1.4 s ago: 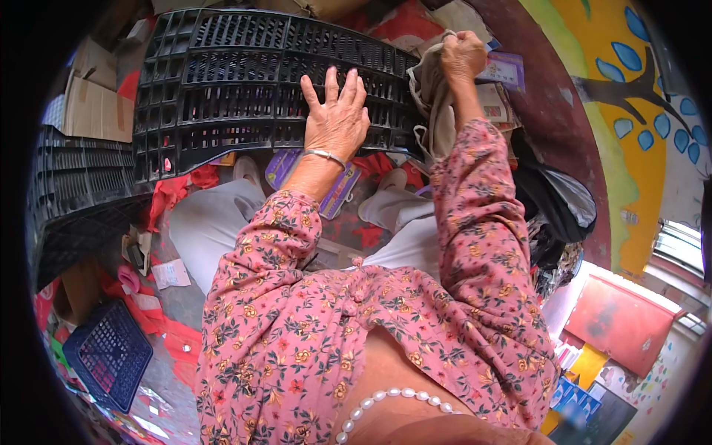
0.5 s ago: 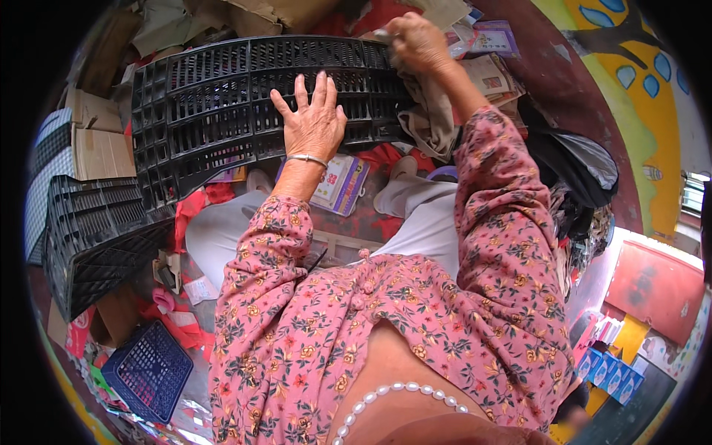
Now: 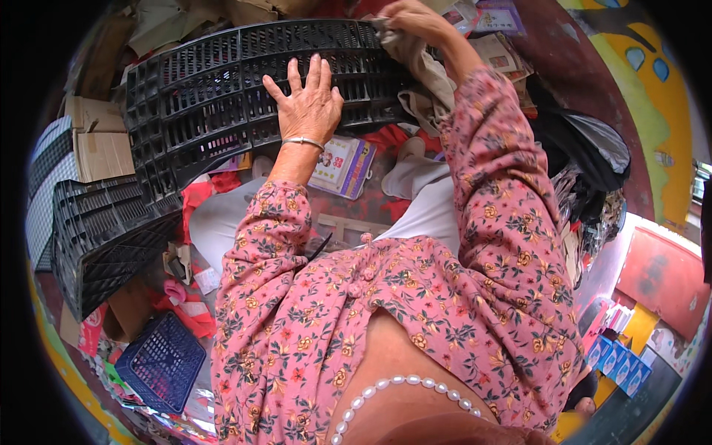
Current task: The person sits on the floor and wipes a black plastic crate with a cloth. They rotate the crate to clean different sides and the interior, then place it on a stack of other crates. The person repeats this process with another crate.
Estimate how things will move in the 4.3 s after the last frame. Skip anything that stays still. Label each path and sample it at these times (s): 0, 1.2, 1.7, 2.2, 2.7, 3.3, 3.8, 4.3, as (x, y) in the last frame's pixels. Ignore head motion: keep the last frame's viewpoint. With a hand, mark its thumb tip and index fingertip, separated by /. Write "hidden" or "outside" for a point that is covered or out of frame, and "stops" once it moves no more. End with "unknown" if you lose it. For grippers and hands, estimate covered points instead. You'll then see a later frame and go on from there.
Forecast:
black plastic crate: (254, 93) (274, 86) (281, 75) (278, 80) (284, 75) (290, 73) (288, 78) (299, 76)
beige cleaning cloth: (423, 78) (441, 80) (424, 91) (427, 99) (453, 92) (446, 82) (455, 98) (467, 93)
left hand: (333, 91)/(324, 62) (321, 89)/(316, 61) (320, 88)/(315, 60) (321, 84)/(316, 56) (322, 87)/(319, 58) (325, 89)/(322, 60) (322, 90)/(318, 60) (331, 87)/(326, 58)
right hand: (386, 25)/(382, 24) (473, 33)/(475, 28) (418, 52)/(430, 35) (433, 66)/(432, 62) (454, 42)/(460, 46) (432, 33)/(446, 30) (448, 60)/(459, 62) (461, 43)/(463, 42)

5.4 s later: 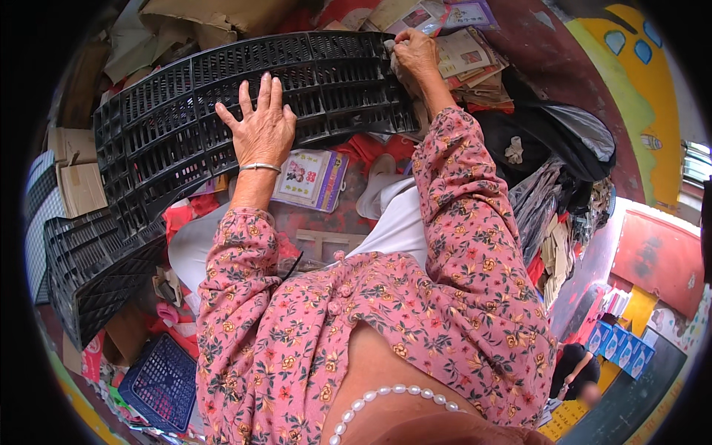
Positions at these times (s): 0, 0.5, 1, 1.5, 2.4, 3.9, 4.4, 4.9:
beige cleaning cloth: (409, 87) (411, 93) (411, 88) (417, 79) (417, 71) (420, 104) (427, 115) (418, 110)
right hand: (396, 45)/(396, 42) (387, 59)/(383, 55) (390, 60)/(388, 55) (401, 39)/(398, 35) (399, 45)/(403, 44) (386, 76)/(383, 74) (413, 65)/(411, 60) (392, 52)/(391, 48)

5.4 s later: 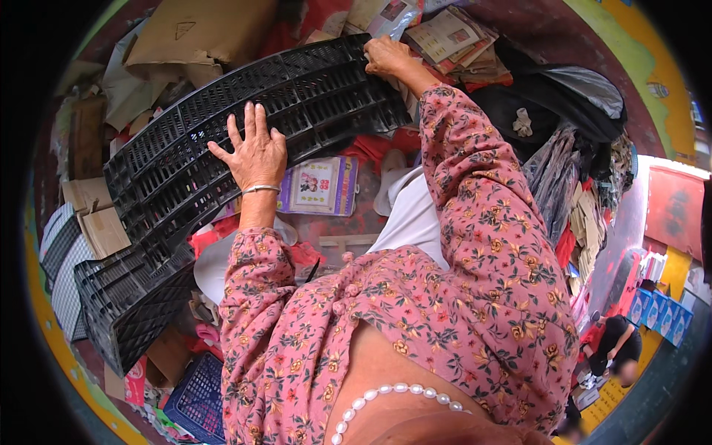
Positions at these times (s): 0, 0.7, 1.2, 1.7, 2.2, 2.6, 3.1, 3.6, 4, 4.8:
beige cleaning cloth: (407, 98) (395, 72) (387, 70) (400, 62) (378, 70) (405, 64) (381, 70) (428, 93) (413, 122) (414, 99)
right hand: (372, 65)/(367, 54) (367, 41)/(367, 35) (365, 53)/(365, 46) (383, 27)/(381, 26) (355, 52)/(354, 46) (391, 32)/(390, 32) (358, 42)/(361, 35) (429, 48)/(427, 44) (392, 73)/(390, 67) (407, 62)/(408, 58)

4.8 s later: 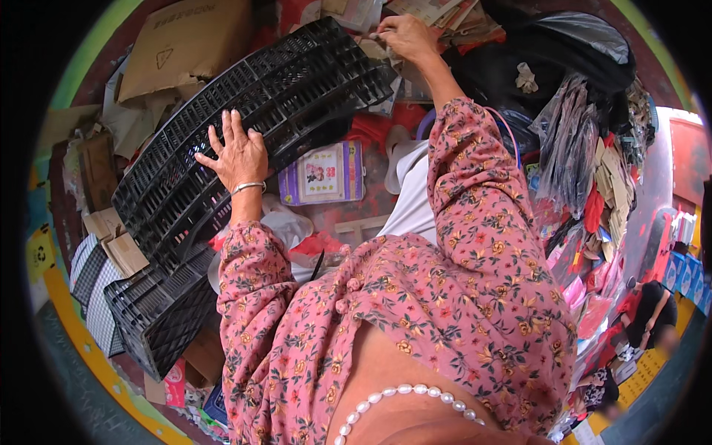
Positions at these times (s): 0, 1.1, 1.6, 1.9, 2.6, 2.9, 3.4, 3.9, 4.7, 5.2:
beige cleaning cloth: (398, 69) (385, 112) (394, 105) (393, 89) (385, 108) (389, 91) (390, 109) (397, 108) (396, 120) (396, 100)
right hand: (381, 33)/(382, 28) (356, 67)/(354, 66) (358, 71)/(358, 67) (377, 49)/(377, 48) (346, 61)/(348, 56) (358, 52)/(364, 49) (341, 71)/(338, 69) (360, 73)/(358, 70) (369, 81)/(367, 80) (382, 71)/(379, 68)

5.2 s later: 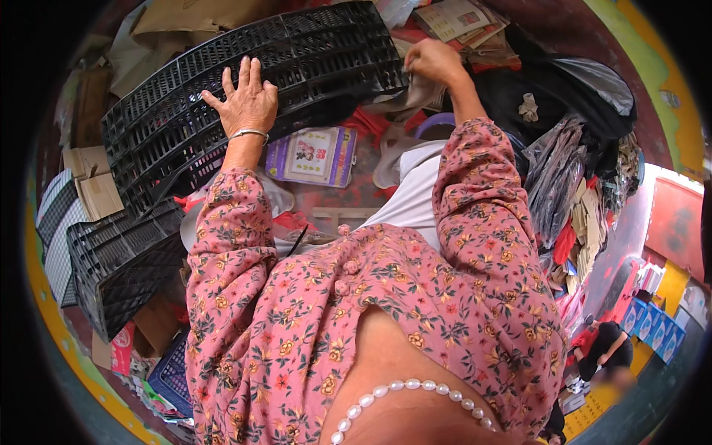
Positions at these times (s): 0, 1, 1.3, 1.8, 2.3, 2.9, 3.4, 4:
black plastic crate: (245, 89) (262, 77) (266, 90) (254, 78) (255, 80) stops
beige cleaning cloth: (416, 96) (409, 105) (390, 77) (416, 62) (419, 46) (419, 44) (428, 59) (398, 23)
right hand: (411, 65)/(408, 62) (385, 51)/(386, 50) (338, 53)/(343, 47) (415, 17)/(415, 17) (395, 24)/(400, 20) (353, 27)/(352, 23) (373, 5)/outside (380, 6)/outside

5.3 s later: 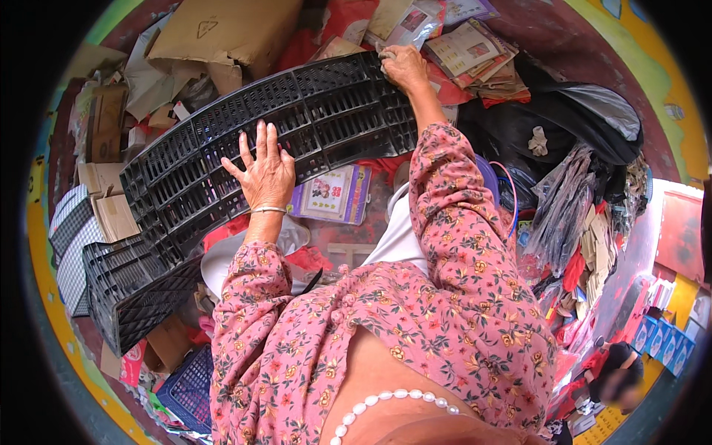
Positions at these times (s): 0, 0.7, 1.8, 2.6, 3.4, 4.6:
black plastic crate: (265, 139) (262, 142) (262, 134) (282, 142) (266, 145) (253, 152)
beige cleaning cloth: (398, 67) (419, 75) (448, 104) (430, 66) (350, 85) (337, 105)
left hand: (279, 152)/(271, 125) (279, 151)/(270, 125) (274, 151)/(265, 125) (267, 170)/(260, 141) (268, 164)/(260, 137) (272, 161)/(265, 131)
right hand: (385, 56)/(388, 48) (441, 48)/(424, 37) (401, 54)/(401, 60) (436, 33)/(434, 34) (305, 131)/(299, 127) (391, 70)/(387, 66)

